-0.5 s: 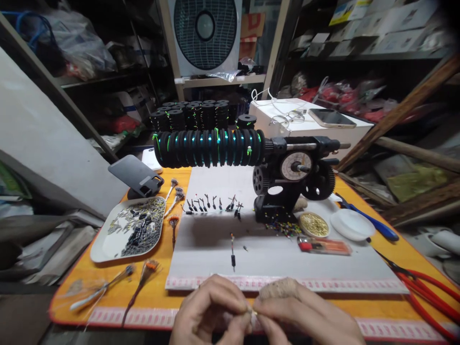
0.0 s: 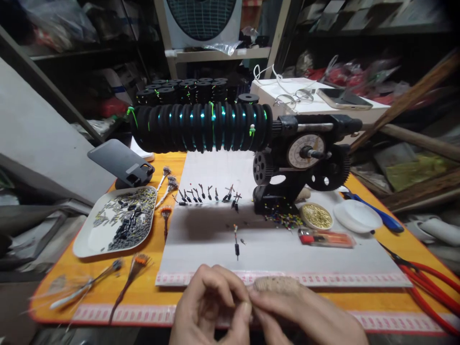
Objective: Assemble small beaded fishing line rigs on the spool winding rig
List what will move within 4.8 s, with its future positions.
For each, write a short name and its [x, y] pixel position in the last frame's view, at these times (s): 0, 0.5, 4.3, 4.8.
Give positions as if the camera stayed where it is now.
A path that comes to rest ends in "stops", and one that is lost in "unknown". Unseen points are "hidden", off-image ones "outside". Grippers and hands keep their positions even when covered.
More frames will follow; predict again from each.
beaded fishing line rig with black sleeve: hidden [237, 238] [245, 238] [250, 235]

